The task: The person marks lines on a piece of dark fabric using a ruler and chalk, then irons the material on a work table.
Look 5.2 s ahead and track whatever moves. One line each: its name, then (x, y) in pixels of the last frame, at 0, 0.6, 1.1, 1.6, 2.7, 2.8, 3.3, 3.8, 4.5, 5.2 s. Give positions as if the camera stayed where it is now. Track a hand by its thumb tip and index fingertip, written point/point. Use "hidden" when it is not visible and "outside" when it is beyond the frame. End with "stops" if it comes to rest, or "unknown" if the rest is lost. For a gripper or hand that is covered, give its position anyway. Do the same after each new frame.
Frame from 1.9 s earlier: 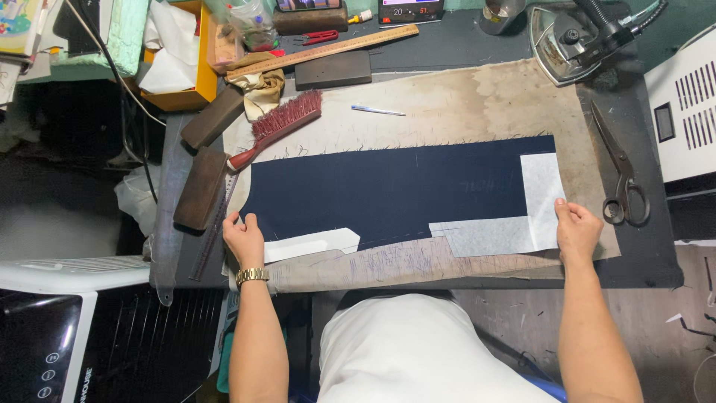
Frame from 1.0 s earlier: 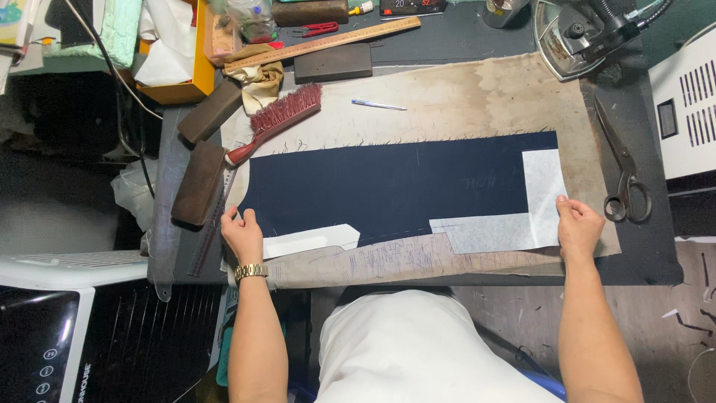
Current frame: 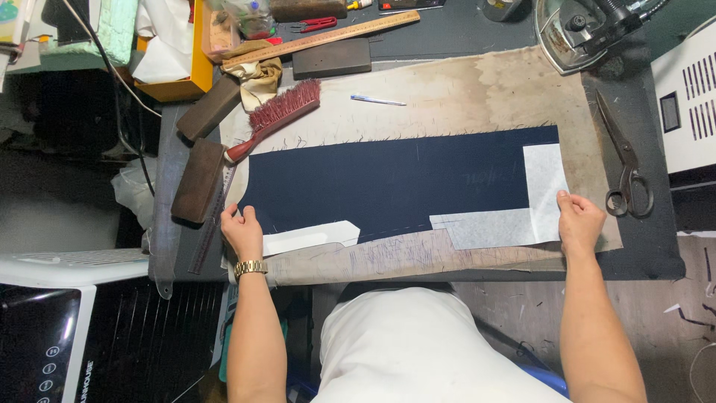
left hand: (247, 208)/(234, 205) (247, 209)/(235, 205) (247, 208)/(236, 204) (247, 209)/(236, 204) (247, 209)/(236, 204) (246, 209)/(236, 204) (246, 210)/(236, 204) (248, 210)/(237, 205) (253, 231)/(251, 223) (231, 256)/(236, 254)
right hand: (560, 191)/(559, 198) (559, 191)/(559, 199) (563, 192)/(563, 196) (568, 195)/(562, 199) (568, 195)/(563, 196) (568, 195)/(563, 196) (562, 196)/(563, 196) (560, 197)/(570, 197) (554, 214)/(573, 209) (549, 216)/(558, 214)

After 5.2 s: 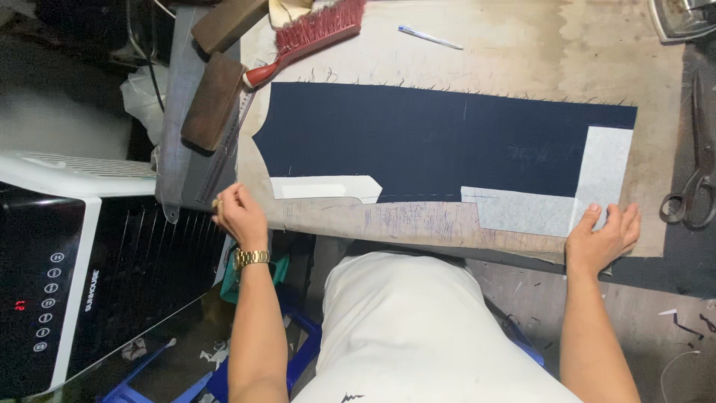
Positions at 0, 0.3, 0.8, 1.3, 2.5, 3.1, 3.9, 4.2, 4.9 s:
left hand: (243, 191)/(248, 190) (292, 162)/(290, 166) (214, 203)/(205, 197) (242, 177)/(230, 168) (245, 177)/(233, 167) (245, 176)/(234, 167) (245, 176)/(235, 166) (251, 177)/(248, 167) (257, 160)/(240, 154)
right hand: (595, 209)/(605, 207) (595, 209)/(605, 208) (596, 209)/(605, 207) (596, 209)/(606, 207) (597, 207)/(607, 206) (596, 207)/(608, 204) (596, 206)/(606, 205) (605, 210)/(622, 207) (642, 205)/(652, 206)

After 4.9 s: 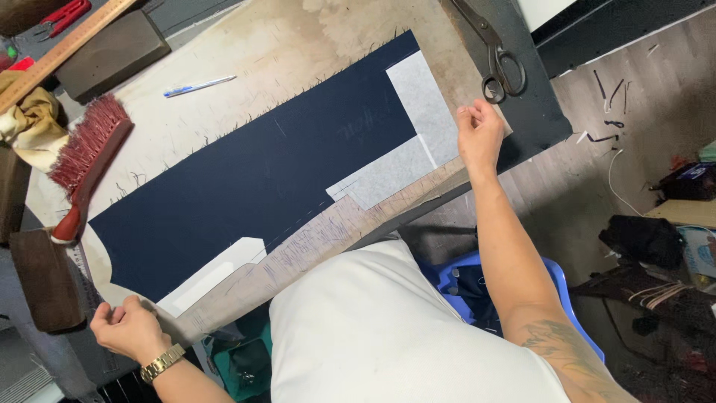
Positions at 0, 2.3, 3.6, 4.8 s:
left hand: (130, 299)/(109, 306) (136, 322)/(115, 318) (144, 298)/(125, 304) (142, 299)/(144, 300)
right hand: (462, 109)/(472, 102) (425, 394)/(437, 357) (464, 101)/(476, 101) (455, 103)/(465, 97)

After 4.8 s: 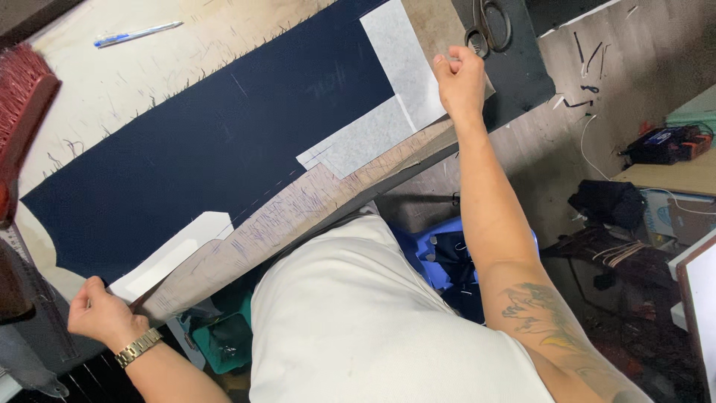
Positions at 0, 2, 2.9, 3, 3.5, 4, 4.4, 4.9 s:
steel steam iron: hidden outside (389, 85) (391, 91) (361, 99) (352, 9) (402, 86) (348, 116)
left hand: (96, 280)/(99, 281) (293, 293)/(271, 304) (192, 256)/(169, 265) (191, 256)/(170, 266) (191, 252)/(175, 259) stops
right hand: (437, 57)/(447, 51) outside (383, 77)/(404, 57) (389, 99)/(403, 73) (346, 100)/(364, 72) outside (406, 104)/(404, 84) (338, 132)/(359, 100)

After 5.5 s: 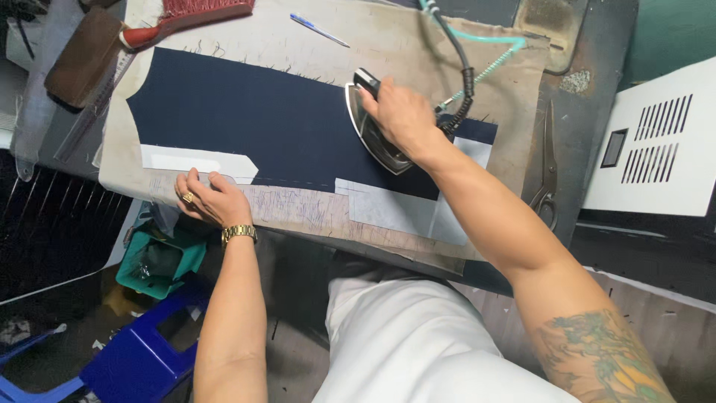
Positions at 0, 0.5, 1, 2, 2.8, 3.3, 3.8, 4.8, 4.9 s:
steel steam iron: (383, 125) (483, 144) (441, 199) (396, 179) (454, 218) (431, 162) (475, 141) (413, 206) (403, 199)
right hand: (359, 94)/(389, 100) (482, 113)/(511, 127) (425, 206)/(443, 198) (371, 178)/(402, 169) (441, 236)/(472, 225) (413, 141)/(442, 146) (465, 119)/(495, 123) (406, 212)/(420, 192) (394, 199)/(413, 181)

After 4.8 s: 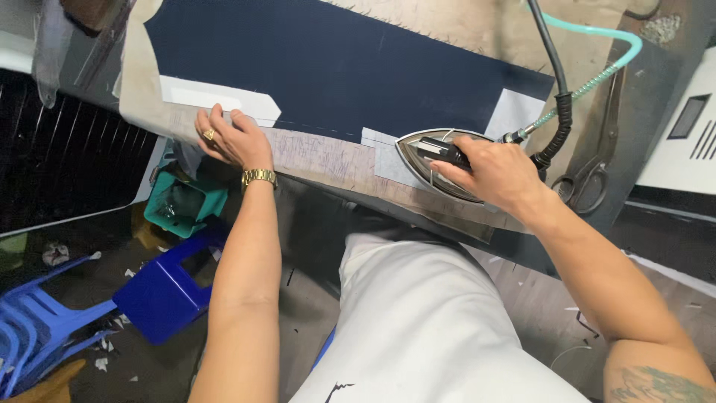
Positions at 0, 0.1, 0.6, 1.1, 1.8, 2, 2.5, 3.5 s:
steel steam iron: (445, 162) (435, 154) (512, 98) (478, 156) (219, 51) (175, 17) (318, 50) (483, 157)
left hand: (235, 110)/(219, 107) (235, 112)/(219, 108) (237, 115)/(223, 107) (239, 115)/(222, 108) (216, 157)/(198, 145) (211, 187)/(199, 178) (234, 192)/(239, 204) (285, 203)/(282, 210)
right hand: (437, 168)/(455, 148) (425, 153)/(448, 135) (516, 64)/(549, 75) (477, 160)/(514, 156) (201, 59)/(228, 45) (144, 5)/outside (304, 31)/(343, 44) (458, 180)/(481, 179)

